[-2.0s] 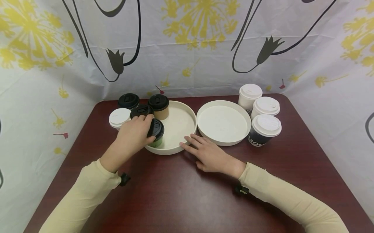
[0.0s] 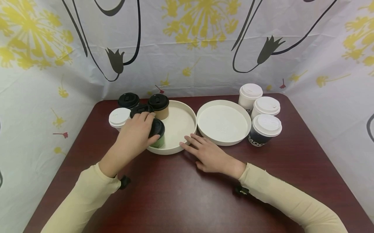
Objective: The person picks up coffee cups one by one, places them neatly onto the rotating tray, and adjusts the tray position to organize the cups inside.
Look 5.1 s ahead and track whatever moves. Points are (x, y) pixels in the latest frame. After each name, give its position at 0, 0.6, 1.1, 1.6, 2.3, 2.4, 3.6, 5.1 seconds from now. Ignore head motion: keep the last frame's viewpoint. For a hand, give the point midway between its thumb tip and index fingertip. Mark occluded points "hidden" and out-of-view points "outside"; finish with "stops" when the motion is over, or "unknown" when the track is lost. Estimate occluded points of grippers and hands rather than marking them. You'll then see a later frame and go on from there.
green cup with black lid: (157, 133) (153, 134) (153, 134) (153, 134) (150, 133) (150, 132) (145, 128) (144, 119)
brown cup with black lid: (159, 107) (159, 107) (159, 107) (159, 107) (162, 105) (162, 106) (168, 105) (177, 108)
white cup with black lid: (141, 111) (141, 111) (141, 111) (141, 115) (142, 112) (143, 111) (148, 108) (158, 105)
left hand: (160, 125) (180, 155) (178, 161) (178, 159) (174, 157) (173, 157) (169, 158) (150, 151)
right hand: (192, 153) (192, 153) (192, 153) (194, 152) (198, 147) (197, 148) (193, 152) (190, 153)

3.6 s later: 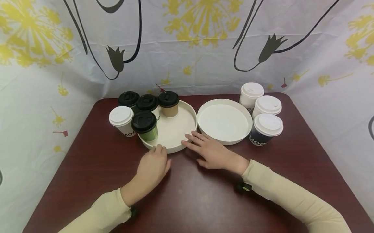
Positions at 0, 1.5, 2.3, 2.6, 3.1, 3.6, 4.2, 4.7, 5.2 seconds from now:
green cup with black lid: (146, 127) (143, 119) (144, 117) (142, 111) stops
brown cup with black lid: (169, 104) (178, 106) (180, 108) stops
white cup with black lid: (149, 106) (158, 103) (161, 102) stops
left hand: (169, 157) (150, 150) (146, 146) (146, 145) (126, 117) (126, 114) stops

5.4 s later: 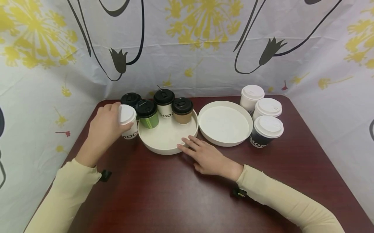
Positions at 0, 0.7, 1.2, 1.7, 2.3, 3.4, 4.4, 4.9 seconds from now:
green cup with black lid: (147, 114) (147, 114) (147, 114) (147, 114) (147, 114) (147, 114) (147, 109) (154, 106)
white cup with white lid: (128, 121) (141, 124) (152, 127) (155, 130) (155, 131) (150, 130) (149, 130) (146, 124)
white cup with black lid: (165, 104) (165, 104) (165, 104) (165, 104) (165, 104) (165, 104) (167, 103) (174, 102)
left hand: (128, 115) (141, 117) (154, 120) (158, 125) (157, 127) (173, 156) (170, 159) (156, 155)

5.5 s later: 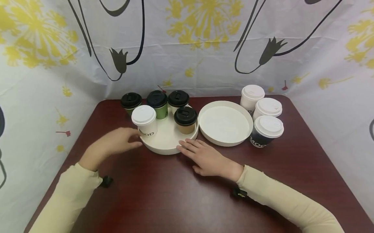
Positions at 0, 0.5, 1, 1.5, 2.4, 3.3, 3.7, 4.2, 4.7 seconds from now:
green cup with black lid: (131, 103) (131, 103) (133, 102) (134, 101) (132, 97) (132, 85) (141, 85) (153, 93) (160, 108)
left hand: (144, 140) (129, 103) (136, 96) (137, 98) (135, 91) (135, 74) (146, 74) (159, 86) (166, 102)

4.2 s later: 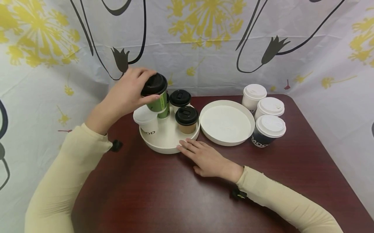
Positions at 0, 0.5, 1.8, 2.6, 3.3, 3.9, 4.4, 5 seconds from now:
green cup with black lid: (155, 93) (161, 107) (164, 128) (164, 131) (163, 132) stops
left hand: (160, 85) (168, 101) (171, 123) (169, 127) (168, 129) (167, 130) (167, 130) (171, 131)

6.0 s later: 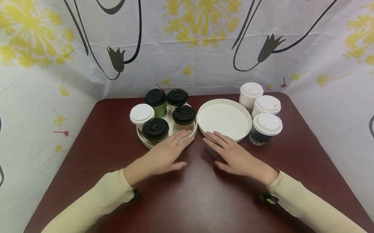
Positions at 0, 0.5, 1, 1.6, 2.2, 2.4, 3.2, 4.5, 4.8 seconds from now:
dark navy cup with white lid: (265, 129) (265, 129) (265, 129) (262, 128) (262, 128) (263, 128) (265, 124) (256, 117) (249, 115)
left hand: (193, 150) (202, 152) (212, 150) (214, 150) unknown
right hand: (213, 151) (224, 144) (255, 120) (266, 121) (268, 123) (268, 123) (271, 117) (260, 110) (253, 109)

